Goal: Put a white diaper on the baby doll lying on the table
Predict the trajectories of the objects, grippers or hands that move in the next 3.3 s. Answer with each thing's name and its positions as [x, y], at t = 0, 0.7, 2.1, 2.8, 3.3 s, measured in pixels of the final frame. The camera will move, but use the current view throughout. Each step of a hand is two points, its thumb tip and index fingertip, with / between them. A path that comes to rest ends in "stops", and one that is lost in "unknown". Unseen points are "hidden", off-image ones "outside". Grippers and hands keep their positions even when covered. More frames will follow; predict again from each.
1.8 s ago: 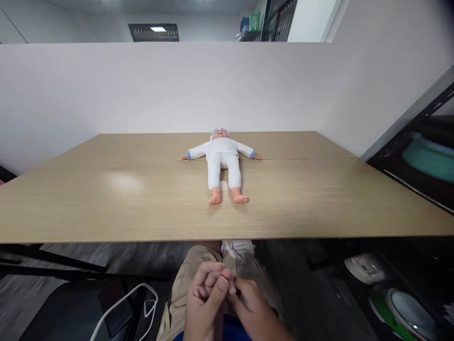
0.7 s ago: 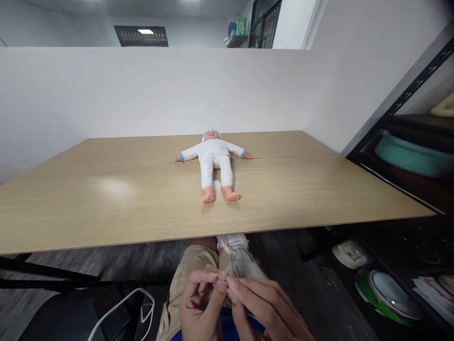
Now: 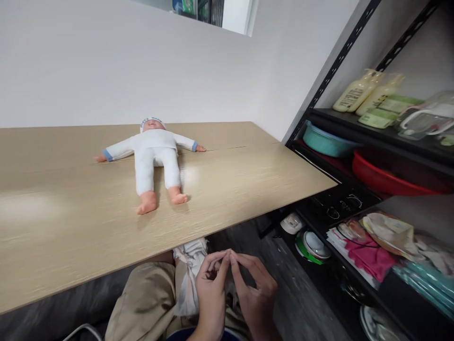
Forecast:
left hand: [231, 258]/[226, 257] [228, 250]/[224, 249] [226, 259]/[229, 259] [214, 256]/[212, 251] [210, 266]/[209, 259]
right hand: [237, 261]/[231, 258] [242, 250]/[239, 248] [229, 260]/[229, 259] [231, 251]/[228, 249] unknown

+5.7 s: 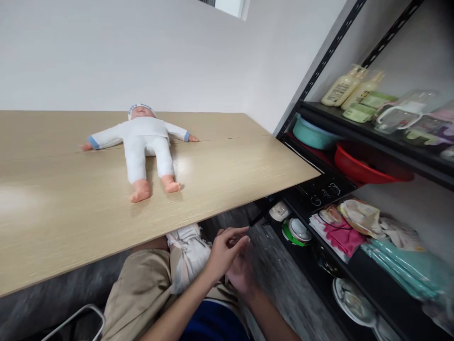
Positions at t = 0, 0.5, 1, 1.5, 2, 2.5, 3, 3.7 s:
left hand: [248, 236]/[248, 229] [226, 230]/[229, 231] [221, 231]/[221, 230] [217, 232]/[217, 229] [209, 237]/[207, 232] [179, 265]/[181, 257] [157, 290]/[167, 280] [152, 299]/[163, 285]
right hand: [243, 237]/[232, 249] [227, 235]/[227, 228] [225, 232]/[223, 228] unknown

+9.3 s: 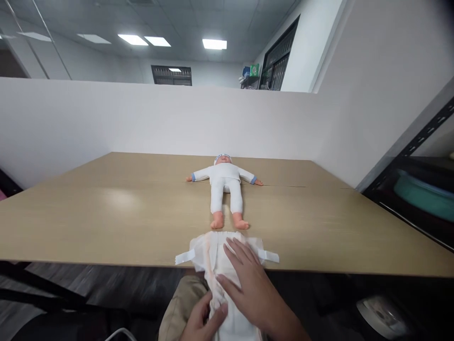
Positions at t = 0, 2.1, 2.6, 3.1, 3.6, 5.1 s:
white diaper: [226, 279] hidden [222, 202] [224, 202] [224, 202] [223, 191]
baby doll in white outfit: [225, 177] [222, 170] [218, 169] [219, 172] stops
left hand: [226, 303]/[232, 295] [227, 167]/[235, 159] [228, 174]/[235, 165] [216, 198]/[222, 186] [196, 211]/[215, 203] [216, 185]/[216, 189]

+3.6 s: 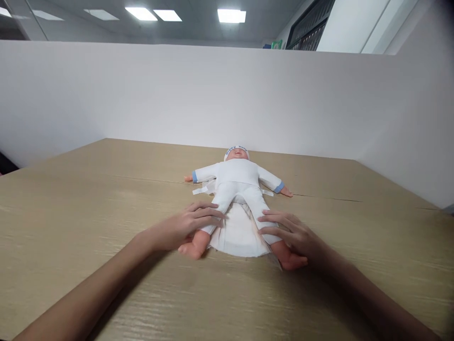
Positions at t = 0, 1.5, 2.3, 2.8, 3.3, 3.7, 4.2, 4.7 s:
white diaper: [239, 225] [240, 209] [236, 195] [239, 208] [238, 217] stops
left hand: [194, 237]/[226, 228] [228, 200]/[228, 204] [231, 169]/[232, 176] [224, 168]/[222, 174] [272, 207]/[267, 196] [269, 204]/[262, 186] [266, 206]/[263, 191] [267, 210]/[261, 192]
right hand: [275, 235]/[261, 234] [261, 207]/[256, 212] [251, 178]/[245, 180] [271, 195]/[275, 192] [273, 212]/[281, 213] [272, 215]/[281, 222] [280, 205]/[289, 217] [265, 187]/[274, 197]

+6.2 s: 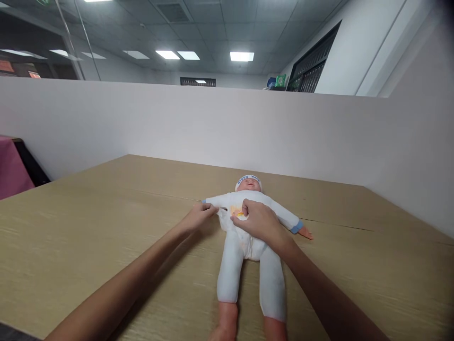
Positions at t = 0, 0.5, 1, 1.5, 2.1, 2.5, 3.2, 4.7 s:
white diaper: [246, 237] [248, 236] [248, 235] [255, 236] stops
left hand: [220, 208]/[210, 218] [239, 200]/[238, 208] [237, 204]/[232, 206] [247, 257]/[241, 264] [249, 254]/[243, 253] [247, 253]/[242, 254] [248, 254]/[241, 252] [244, 232]/[239, 238]
right hand: [236, 217]/[247, 216] [242, 206]/[250, 218] [251, 206]/[254, 207] [266, 272]/[266, 272] [260, 264]/[260, 263] [258, 269]/[258, 258] [258, 265]/[261, 260] [268, 247]/[265, 249]

